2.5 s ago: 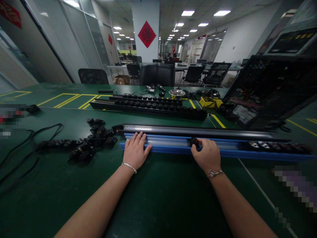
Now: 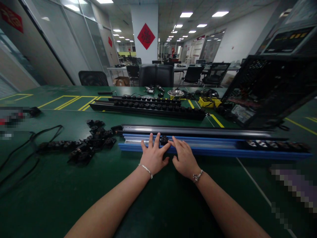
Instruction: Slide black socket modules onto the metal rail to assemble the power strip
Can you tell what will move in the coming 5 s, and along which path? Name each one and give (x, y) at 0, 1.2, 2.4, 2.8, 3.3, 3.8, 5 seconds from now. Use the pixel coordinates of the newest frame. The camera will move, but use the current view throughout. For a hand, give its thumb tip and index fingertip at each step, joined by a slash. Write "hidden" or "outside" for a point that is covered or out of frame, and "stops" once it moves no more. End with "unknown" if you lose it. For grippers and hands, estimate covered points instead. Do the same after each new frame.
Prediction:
black socket module: (164, 140) (153, 139) (126, 139) (118, 138) (106, 139) hidden hidden
left hand: (167, 159)/(170, 142) (157, 154)/(160, 140) (129, 150)/(132, 138) (122, 150)/(124, 138) (116, 145)/(110, 135) (114, 135)/(111, 133) unknown

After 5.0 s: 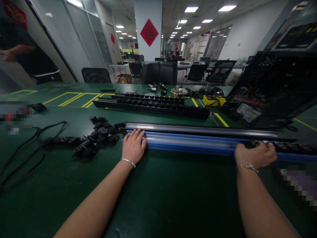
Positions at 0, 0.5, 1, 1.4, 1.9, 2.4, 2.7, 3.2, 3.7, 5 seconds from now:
black socket module: (256, 144) (247, 144) (234, 143) (222, 142) (215, 142) (207, 141) (200, 140) (191, 140) (184, 139) (167, 138)
right hand: (243, 143)/(256, 140) (240, 145)/(248, 141) (241, 146)/(237, 140) (233, 145)/(227, 139) (228, 144)/(221, 139) (220, 143)/(212, 138) (212, 143)/(202, 139) (202, 143)/(193, 137) (196, 145)/(186, 137) (178, 150)/(172, 136)

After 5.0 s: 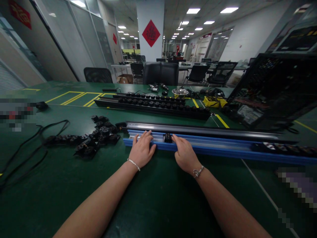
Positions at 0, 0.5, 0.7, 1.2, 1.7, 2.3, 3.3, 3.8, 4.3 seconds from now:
black socket module: (168, 138) (166, 138) (165, 137) (161, 136) (154, 136) (147, 135) (135, 135) (128, 135) (120, 135)
left hand: (154, 145)/(153, 138) (168, 156)/(172, 139) (168, 155)/(172, 138) (163, 153)/(167, 138) (156, 151)/(160, 137) (149, 149)/(153, 137) unknown
right hand: (178, 150)/(172, 136) (178, 153)/(170, 137) (182, 149)/(180, 134) (189, 149)/(187, 134) stops

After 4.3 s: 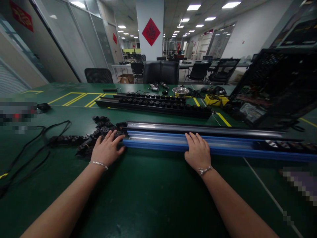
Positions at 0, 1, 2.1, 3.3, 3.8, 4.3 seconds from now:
black socket module: (271, 144) hidden (264, 146) (249, 143) (242, 143) (236, 142)
left hand: (122, 146)/(122, 136) (146, 146)/(145, 135) (147, 146)/(146, 142) stops
right hand: (189, 149)/(185, 134) (244, 139)/(263, 133) (257, 144)/(265, 144) (241, 140)/(248, 143) (234, 140)/(241, 144) (229, 140)/(236, 143)

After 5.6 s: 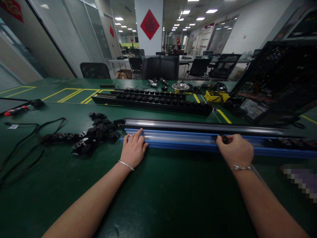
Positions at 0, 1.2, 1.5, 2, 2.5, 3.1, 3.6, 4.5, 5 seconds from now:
black socket module: (225, 139) (207, 138) (204, 138) (199, 138) (194, 137) (187, 137) (181, 137) (168, 135) (165, 135)
right hand: (219, 137)/(226, 140) (210, 142)/(211, 140) (211, 143)/(208, 139) (208, 145)/(203, 139) (205, 146)/(198, 136) (198, 147)/(191, 136) (192, 149)/(185, 135) (180, 149)/(171, 135) (177, 149)/(168, 135)

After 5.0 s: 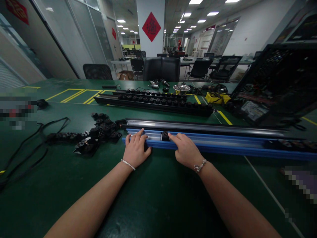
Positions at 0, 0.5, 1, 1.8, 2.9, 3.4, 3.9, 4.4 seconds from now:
black socket module: (165, 136) (160, 135) (159, 135) (148, 134) (135, 133) (128, 133) (119, 133) (91, 130)
left hand: (149, 147)/(148, 137) (160, 154)/(165, 139) (161, 150)/(166, 136) (150, 148)/(155, 135) (137, 146)/(141, 134) (131, 145)/(135, 134) (123, 145)/(125, 134) (98, 128)/(94, 121)

